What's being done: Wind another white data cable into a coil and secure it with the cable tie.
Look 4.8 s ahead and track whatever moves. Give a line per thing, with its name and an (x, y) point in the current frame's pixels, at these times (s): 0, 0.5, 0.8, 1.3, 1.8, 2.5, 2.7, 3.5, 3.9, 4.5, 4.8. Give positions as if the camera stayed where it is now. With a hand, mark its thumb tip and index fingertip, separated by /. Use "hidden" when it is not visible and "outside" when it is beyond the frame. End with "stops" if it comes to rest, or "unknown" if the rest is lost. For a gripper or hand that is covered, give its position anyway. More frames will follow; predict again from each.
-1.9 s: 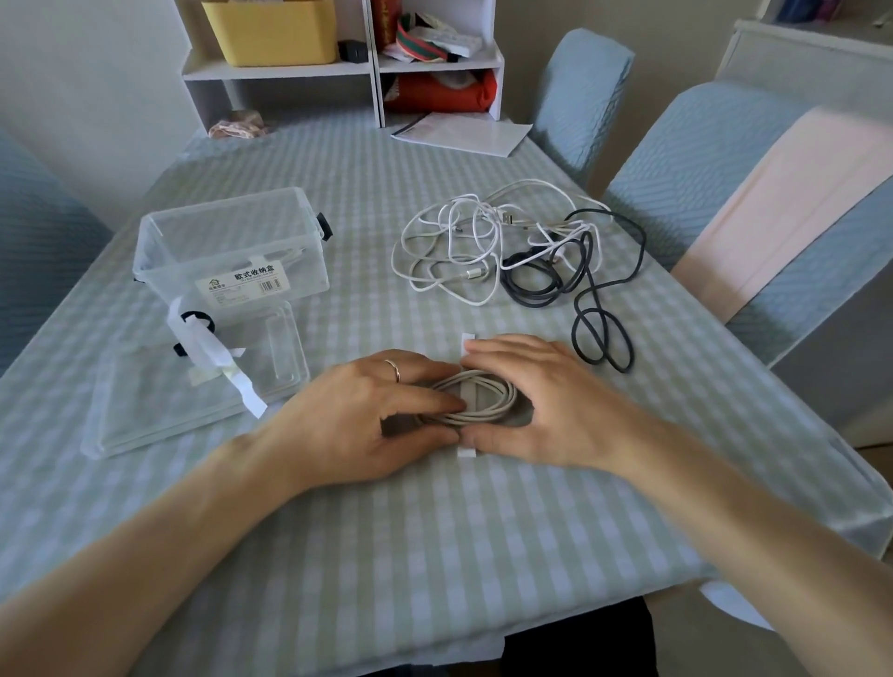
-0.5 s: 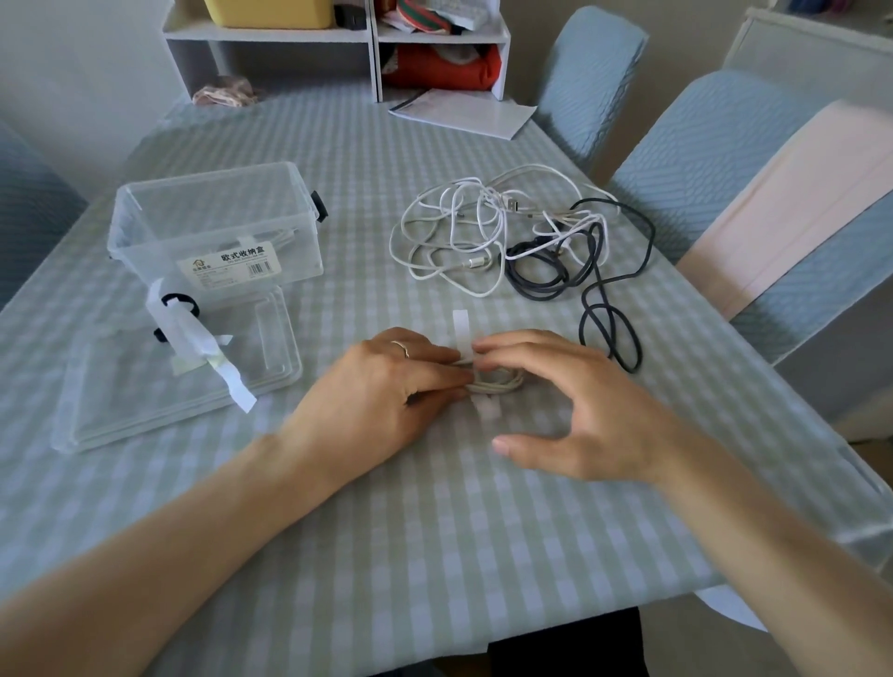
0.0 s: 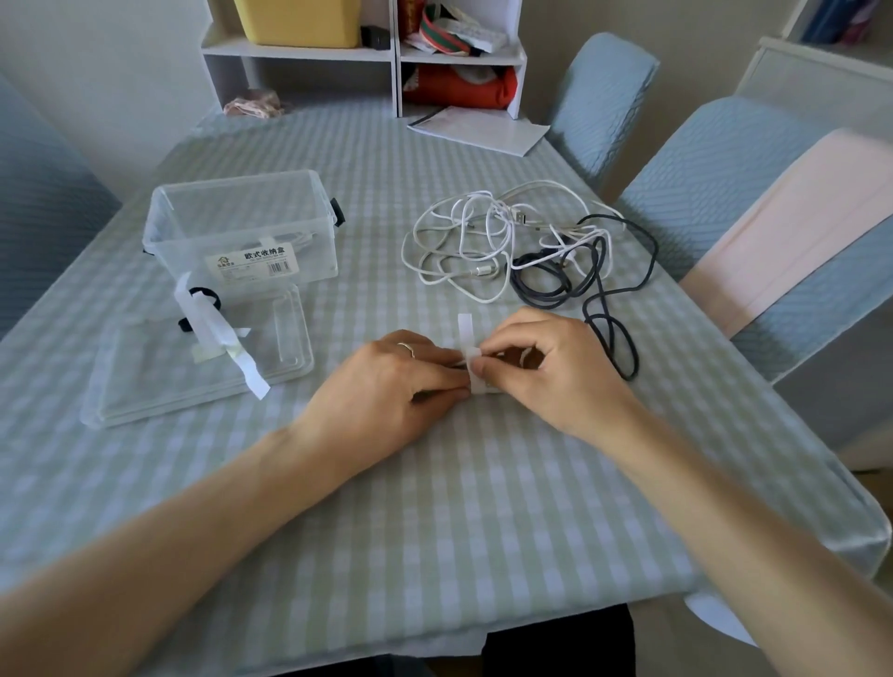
white data cable: (477, 374) (480, 373) (478, 373) (484, 376) (482, 376) (475, 379) (477, 378) (464, 381) (454, 346) (420, 331) (423, 335)
white cable tie: (473, 362) (471, 358) (470, 357) (473, 359) (478, 372) (473, 374) (474, 375) (478, 379) (464, 341) (435, 326) (435, 330)
left hand: (465, 387)/(478, 380) (465, 387)/(472, 375) (466, 386)/(476, 378) (465, 388)/(473, 379) (466, 385)/(479, 376) (465, 382)/(470, 373) (463, 384)/(465, 377) (464, 396)/(451, 364) (448, 371)/(436, 331) (415, 335)/(413, 319) (420, 340)/(421, 319)
right hand: (468, 360)/(472, 358) (468, 366)/(483, 358) (471, 365)/(479, 362) (458, 335)/(463, 328) (478, 359)/(475, 358) (478, 373)/(481, 383) (482, 382)/(485, 387) (469, 401)/(486, 385) (456, 358)/(461, 359) (429, 334)/(429, 336) (435, 340)/(440, 341)

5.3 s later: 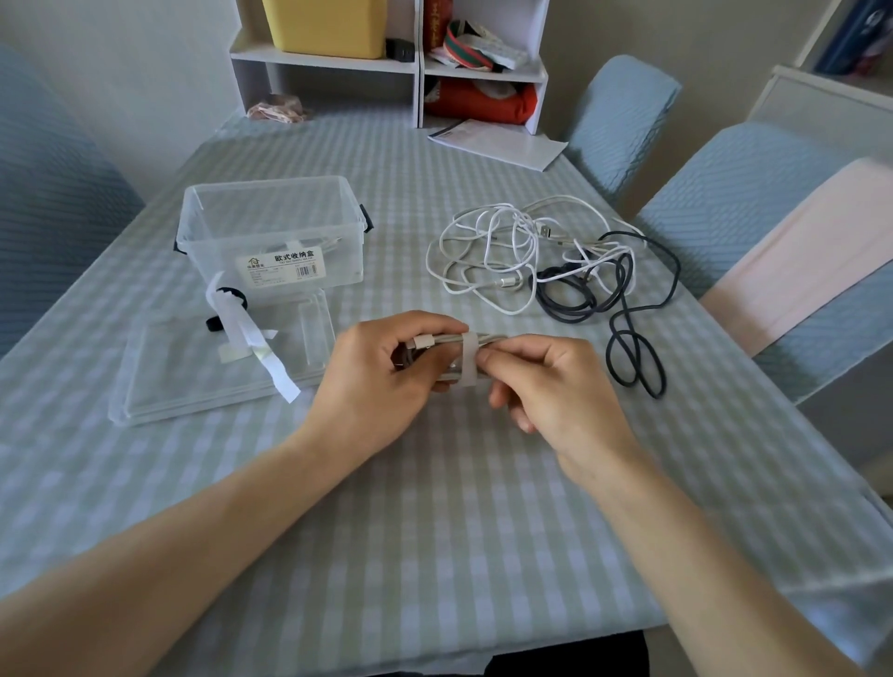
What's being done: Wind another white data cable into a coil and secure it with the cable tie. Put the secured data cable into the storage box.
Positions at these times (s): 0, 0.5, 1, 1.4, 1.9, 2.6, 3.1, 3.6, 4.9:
white data cable: (458, 356) (458, 350) (462, 353) (464, 354) (467, 357) (447, 346) (451, 348) (353, 297) (305, 256)
white cable tie: (469, 357) (469, 351) (475, 350) (481, 352) (484, 359) (458, 347) (457, 348) (346, 284) hidden
left hand: (450, 345)/(467, 329) (447, 338)/(463, 321) (454, 346)/(468, 325) (456, 350)/(468, 328) (462, 353)/(474, 331) (435, 330)/(448, 321) (409, 325)/(424, 326) (281, 286)/(292, 262) (343, 272)/(355, 277)
right hand: (479, 350)/(470, 361) (474, 355)/(473, 361) (468, 357)/(468, 371) (475, 365)/(477, 379) (480, 350)/(481, 366) (489, 341)/(487, 337) (485, 339)/(475, 329) (419, 274)/(412, 270) (475, 283)/(471, 281)

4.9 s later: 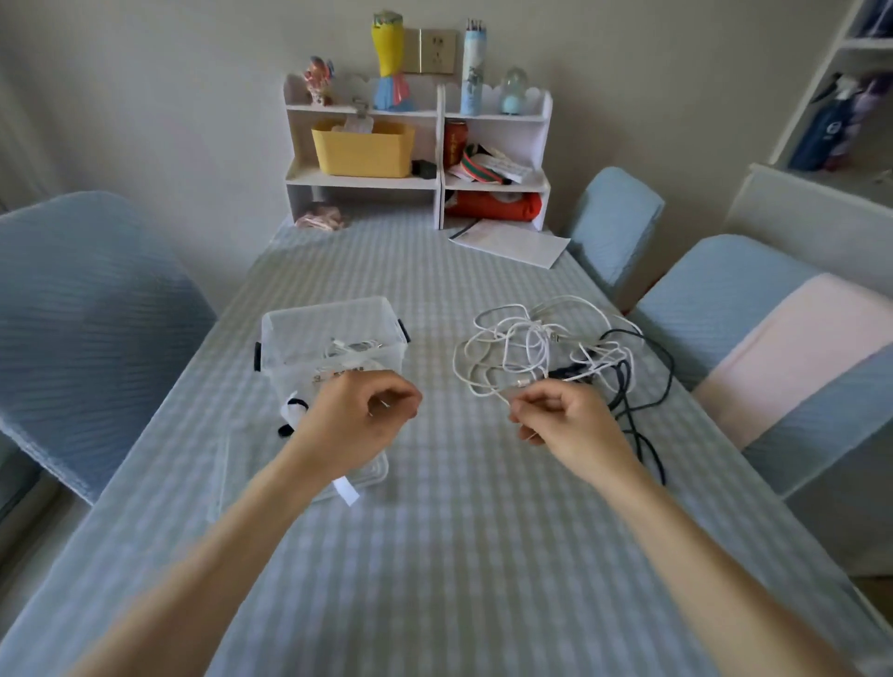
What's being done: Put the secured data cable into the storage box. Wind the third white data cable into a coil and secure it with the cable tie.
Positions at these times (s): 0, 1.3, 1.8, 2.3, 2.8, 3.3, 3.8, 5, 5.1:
white data cable: (500, 363) (493, 413) (500, 428) (510, 441) (504, 431) (501, 426) (499, 430) (475, 405) (472, 407)
left hand: (409, 403)/(418, 408) (497, 433)/(503, 435) (455, 446)/(467, 452) (492, 471)/(502, 482) (432, 437)/(438, 455) (457, 440)/(472, 452) (446, 417)/(457, 430) (380, 373)/(393, 380) (389, 369)/(404, 374)
right hand: (513, 407)/(510, 407) (548, 442)/(539, 430) (594, 441)/(593, 449) (572, 485)/(551, 475) (593, 469)/(616, 500) (589, 453)/(576, 399) (572, 441)/(562, 428) (489, 468)/(488, 464) (473, 490)/(480, 492)

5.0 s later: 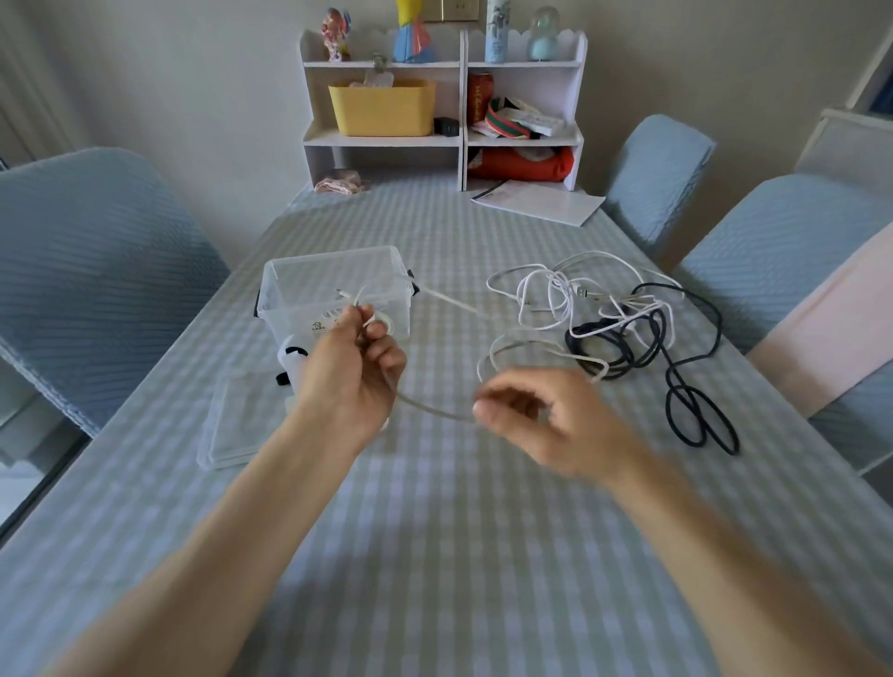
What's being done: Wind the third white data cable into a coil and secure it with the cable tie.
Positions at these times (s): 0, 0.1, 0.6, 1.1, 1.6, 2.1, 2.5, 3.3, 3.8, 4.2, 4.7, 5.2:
white data cable: (474, 356) (471, 359) (477, 349) (483, 373) (474, 381) (476, 380) (480, 366) (482, 366) (488, 391) (484, 398) (484, 399) (478, 392)
left hand: (361, 308)/(372, 312) (371, 304)/(384, 306) (423, 330)/(437, 341) (456, 365)/(480, 371) (453, 381)/(465, 389) (450, 365)/(453, 374) (371, 303)/(381, 317) (401, 326)/(406, 335) (439, 354)/(445, 361) (455, 362)/(462, 375) (455, 367)/(468, 376) (435, 352)/(434, 385)
right hand: (473, 405)/(474, 404) (458, 433)/(468, 437) (518, 349)/(505, 352) (491, 359)/(492, 356) (484, 381)/(474, 368) (476, 392)/(478, 394) (495, 382)/(496, 395) (522, 362)/(501, 356) (503, 380)/(491, 360) (488, 387)/(484, 375) (494, 377)/(488, 395) (485, 392)/(488, 399)

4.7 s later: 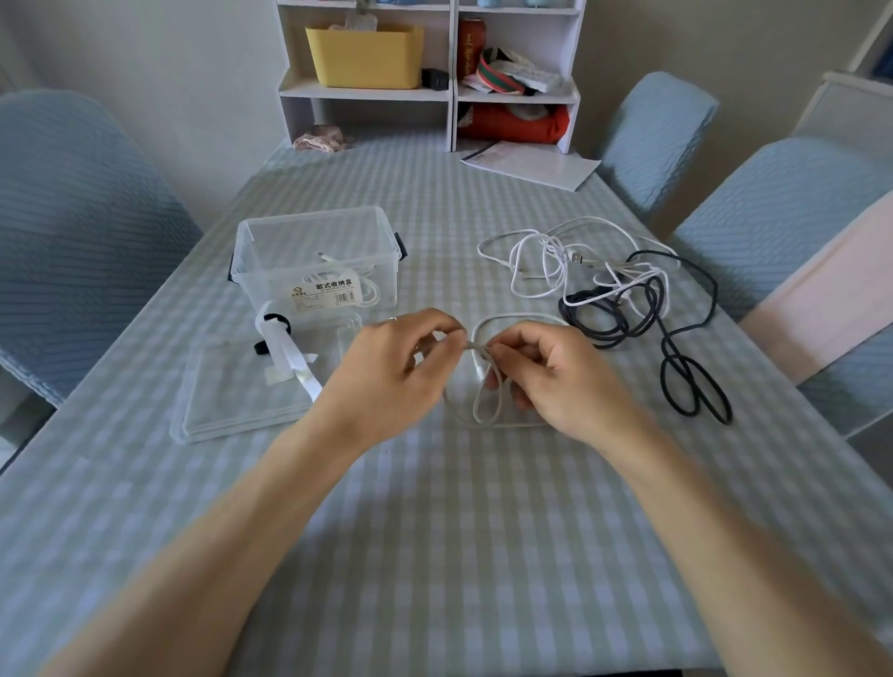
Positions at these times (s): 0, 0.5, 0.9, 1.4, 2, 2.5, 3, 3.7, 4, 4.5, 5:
white data cable: (480, 368) (474, 361) (474, 354) (545, 363) (595, 377) (559, 325) (683, 416) (454, 353) (441, 353) (452, 347) (444, 365)
left hand: (450, 335)/(463, 344) (428, 319)/(427, 353) (387, 307)/(377, 324) (425, 295)/(437, 323) (456, 310)/(440, 329) (463, 305)/(472, 348) (421, 310)/(436, 340) (412, 322)/(428, 344) (422, 327)/(457, 343) (427, 313)/(451, 344) (435, 316)/(447, 361)
right hand: (491, 346)/(484, 364) (481, 361)/(485, 368) (507, 373)/(517, 380) (611, 405)/(611, 406) (755, 340)/(817, 396) (615, 354)/(633, 341) (455, 351)/(475, 375) (485, 352)/(477, 357) (456, 350)/(451, 361) (468, 342)/(465, 348) (460, 355)/(453, 352)

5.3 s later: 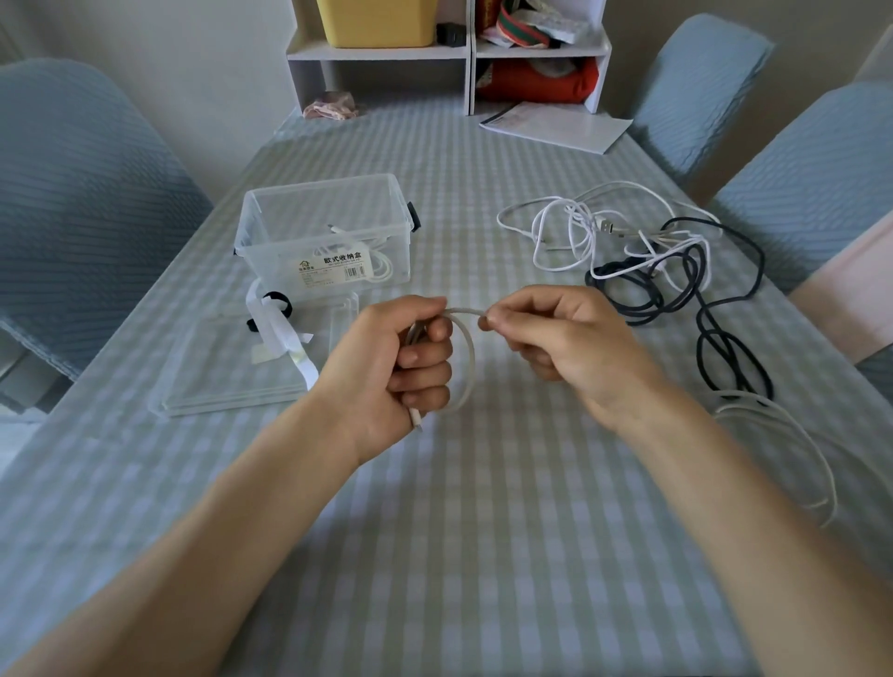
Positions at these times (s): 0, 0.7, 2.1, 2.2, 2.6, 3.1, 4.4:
white data cable: (458, 349) (432, 329) (480, 354) (485, 349) (476, 356) (475, 371) (475, 392)
left hand: (444, 307)/(432, 338) (387, 283)/(394, 301) (466, 327)/(468, 356) (475, 332)/(477, 367) (453, 310)/(466, 355) (468, 308)/(443, 356) (465, 302)/(451, 345)
right hand: (486, 314)/(483, 327) (459, 355)/(451, 350) (516, 352)/(533, 349) (507, 337)/(528, 337) (504, 313)/(512, 338) (479, 341)/(480, 373) (479, 320)/(483, 357)

